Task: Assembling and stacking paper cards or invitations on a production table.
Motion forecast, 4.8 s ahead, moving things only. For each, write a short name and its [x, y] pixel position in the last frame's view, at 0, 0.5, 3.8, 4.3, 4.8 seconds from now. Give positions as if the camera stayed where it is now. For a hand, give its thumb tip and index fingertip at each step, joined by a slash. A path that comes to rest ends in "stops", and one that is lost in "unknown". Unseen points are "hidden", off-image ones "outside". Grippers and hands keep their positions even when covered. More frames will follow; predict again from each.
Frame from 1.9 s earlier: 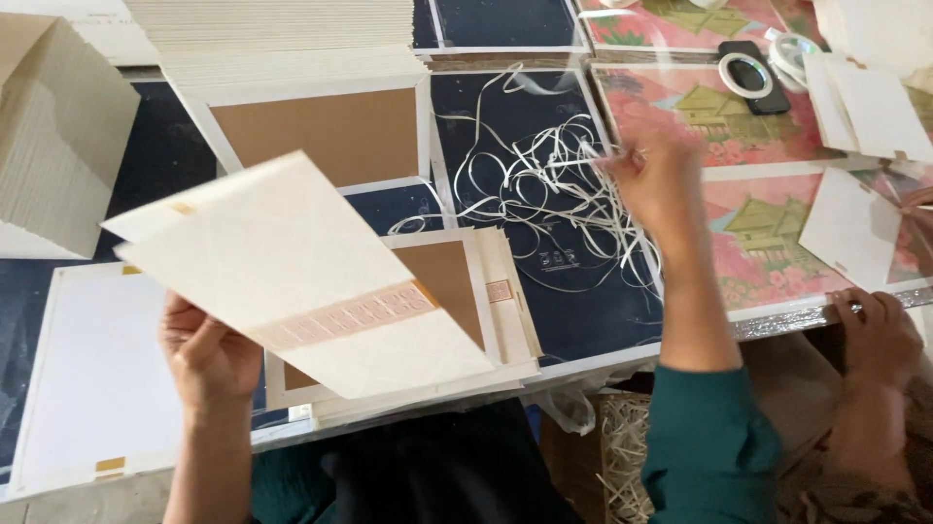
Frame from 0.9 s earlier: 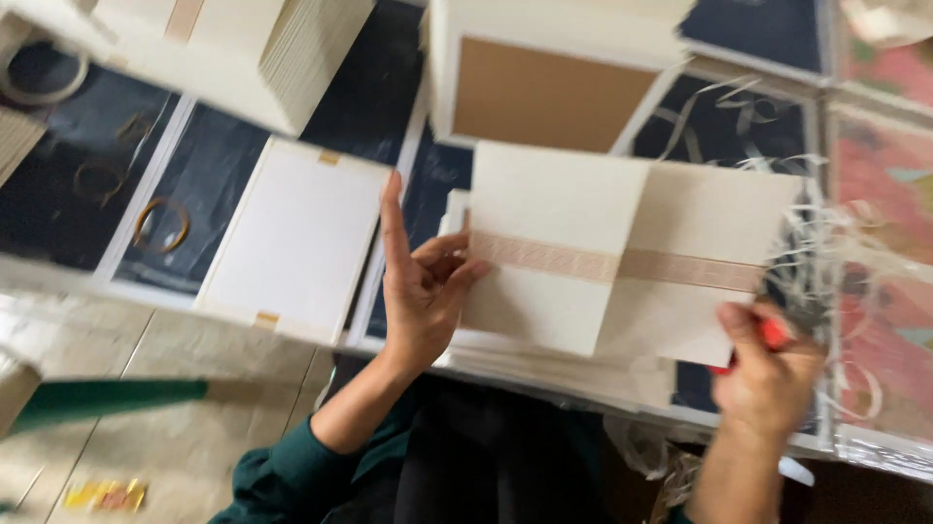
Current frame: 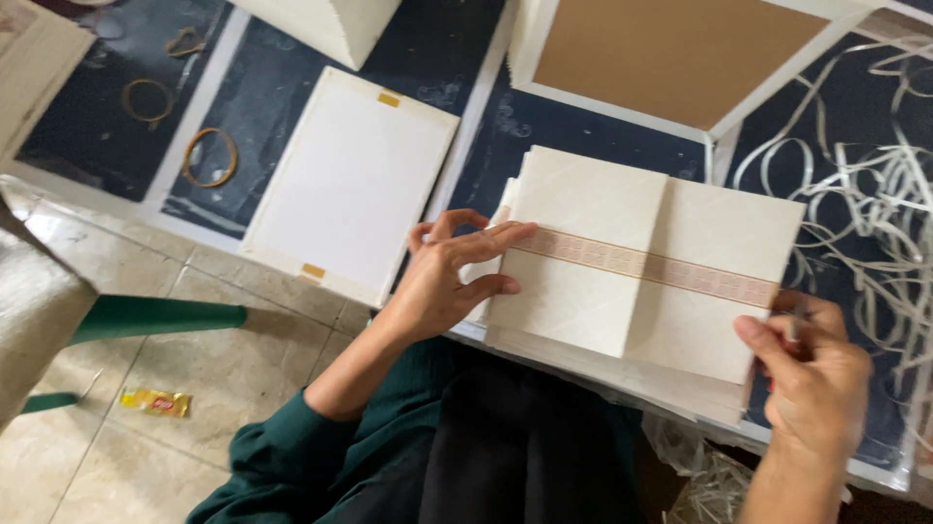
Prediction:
cream folded card with patterned band: [646, 265] [625, 268] [614, 296] stops
red thread snips: [755, 364] [769, 330] [749, 234] [727, 227] [731, 237]
right hand: [746, 322]/[766, 345] [717, 323]/[737, 333] [730, 230]/[757, 236] [730, 219]/[741, 242] [720, 235]/[745, 228]

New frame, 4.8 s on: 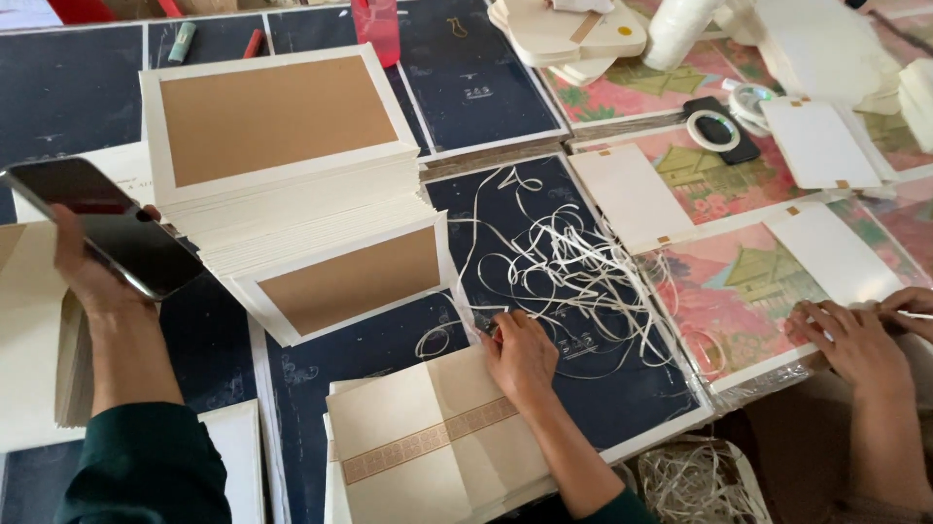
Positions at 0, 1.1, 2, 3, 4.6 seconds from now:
cream folded card with patterned band and gold tabs: [233, 458] [233, 458] [233, 458] [233, 458] [91, 511]
black smartphone: [105, 227] [194, 253] [168, 279] [193, 254] [193, 254]
red thread snips: [493, 333] [498, 326] [497, 330] [509, 322] [516, 377]
left hand: [64, 212]/[115, 193] [160, 261]/[181, 241] [140, 293]/[123, 261] [144, 319]/[135, 297] outside
right hand: [485, 337]/[496, 321] [480, 331]/[500, 322] [485, 337]/[498, 324] [488, 326]/[501, 328] [508, 399]/[505, 372]

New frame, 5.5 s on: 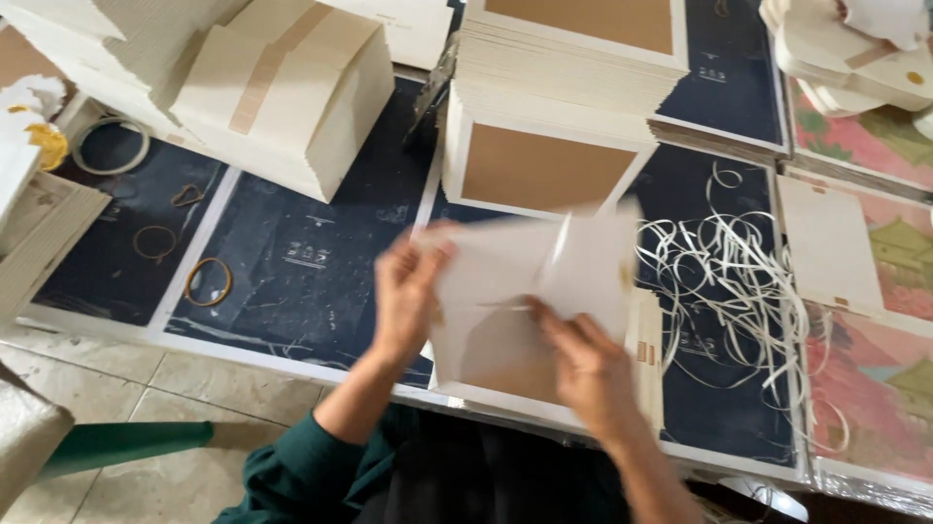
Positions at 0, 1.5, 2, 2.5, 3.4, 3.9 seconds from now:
cream folded card with patterned band and gold tabs: [532, 306] hidden hidden [793, 243] [568, 321] [558, 328]
black smartphone: [427, 99] [451, 73] outside hidden hidden hidden
red thread snips: hidden hidden hidden [871, 387] [685, 379] [672, 380]
left hand: [449, 243]/[456, 235] [438, 125]/[426, 87] outside unknown

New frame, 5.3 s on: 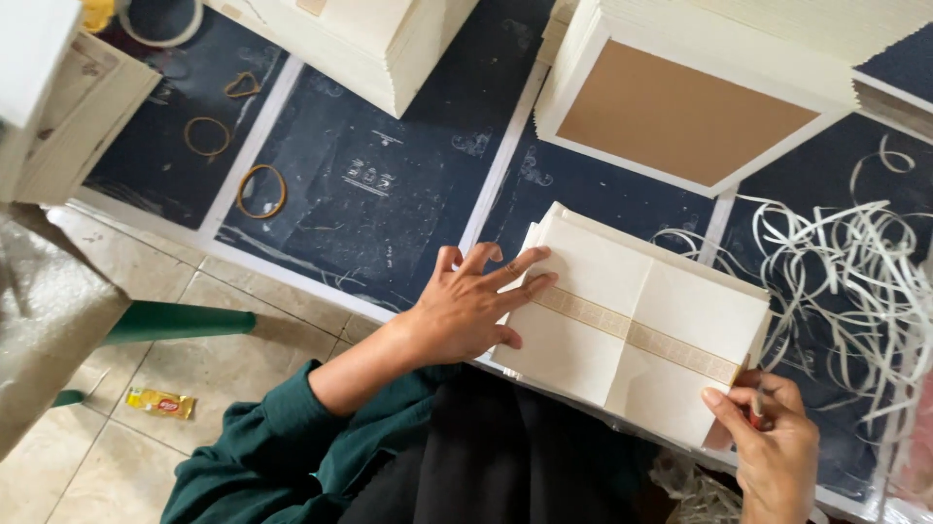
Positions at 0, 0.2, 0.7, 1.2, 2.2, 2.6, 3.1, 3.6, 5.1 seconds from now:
cream folded card with patterned band and gold tabs: [633, 332] [630, 333] [638, 335] [615, 314] hidden hidden [636, 313] [618, 299] hidden
red thread snips: [757, 410] [723, 397] [831, 330] [823, 379] [823, 379] [823, 379] [823, 379] [823, 379] hidden
small stack of cream banded cards: [636, 335] [636, 335] [636, 335] [624, 317] [640, 314] [619, 314] [634, 314] [590, 282] [590, 282]
thick stack of cream banded cards: [372, 41] [372, 41] [372, 41] [372, 41] [372, 41] [372, 41] [372, 41] [372, 41] outside
left hand: [518, 347]/[553, 279] [518, 345]/[566, 271] [523, 308]/[511, 232] [562, 260]/[529, 232] [568, 332]/[563, 184] [555, 323]/[546, 218] [405, 150]/[378, 113] [308, 39]/[302, 77] outside/[276, 46]
right hand: [711, 392]/[720, 406] [702, 386]/[738, 403] [806, 307]/[843, 333] [668, 401]/[682, 402] [671, 399]/[780, 323] [621, 373]/[639, 351] [709, 341]/[712, 351] [510, 55]/[516, 52] outside

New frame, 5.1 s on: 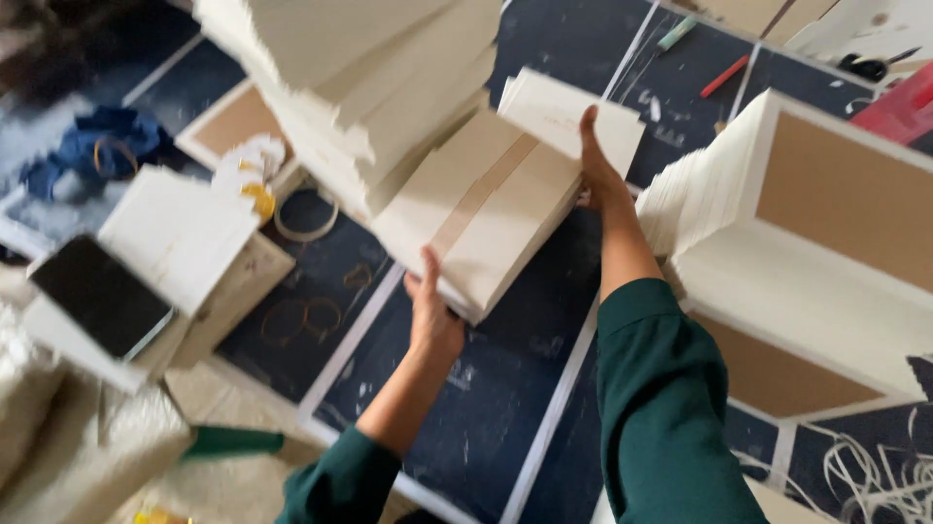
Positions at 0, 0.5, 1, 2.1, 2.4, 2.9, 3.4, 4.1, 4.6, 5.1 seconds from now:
thick stack of cream banded cards: [481, 208] [461, 251] [480, 422] [489, 439] [490, 434] [485, 432] [481, 430] [476, 431] [477, 426] [486, 417]
left hand: [424, 228]/[403, 259] [383, 264]/[400, 291] [378, 474]/[400, 396] [426, 437]/[517, 390] [426, 434]/[515, 391] [450, 437]/[503, 407] [435, 436]/[488, 420] [443, 461]/[473, 438] [446, 467]/[447, 458] [441, 450]/[452, 457]
right hand: [591, 97]/[566, 132] [552, 159]/[530, 200] [585, 371]/[538, 367] [547, 440]/[568, 414] [551, 436]/[571, 411] [538, 457]/[551, 414] [544, 441]/[526, 421] [505, 490]/[515, 442] [514, 482]/[496, 465] [498, 506]/[500, 462]

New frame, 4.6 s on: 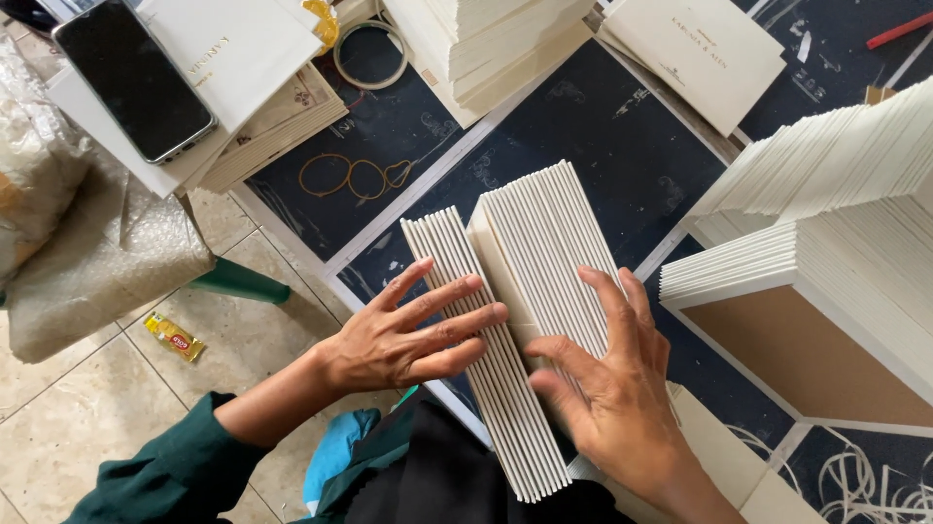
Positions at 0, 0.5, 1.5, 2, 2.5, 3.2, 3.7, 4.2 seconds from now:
thick stack of cream banded cards: [525, 320] [532, 315] [613, 402] [551, 368] [504, 311] [489, 238] [626, 96] [682, 168]
thin bunch of cream banded cards: hidden [472, 359] [739, 394] [739, 394] [739, 394] [739, 394] [739, 394] [796, 466]
left hand: [475, 352]/[484, 343] [470, 336]/[487, 344] [490, 397]/[527, 240] [461, 383]/[453, 258] [400, 383]/[349, 237] [412, 288]/[417, 268] [550, 126]/[549, 128] [673, 354]/[622, 317]
right hand: [539, 385]/[525, 365] [516, 402]/[529, 363] [602, 454]/[765, 344] [591, 454]/[642, 271] [654, 406]/[651, 317] [663, 195]/[674, 107] [880, 446]/[869, 446] [877, 498]/[877, 496]

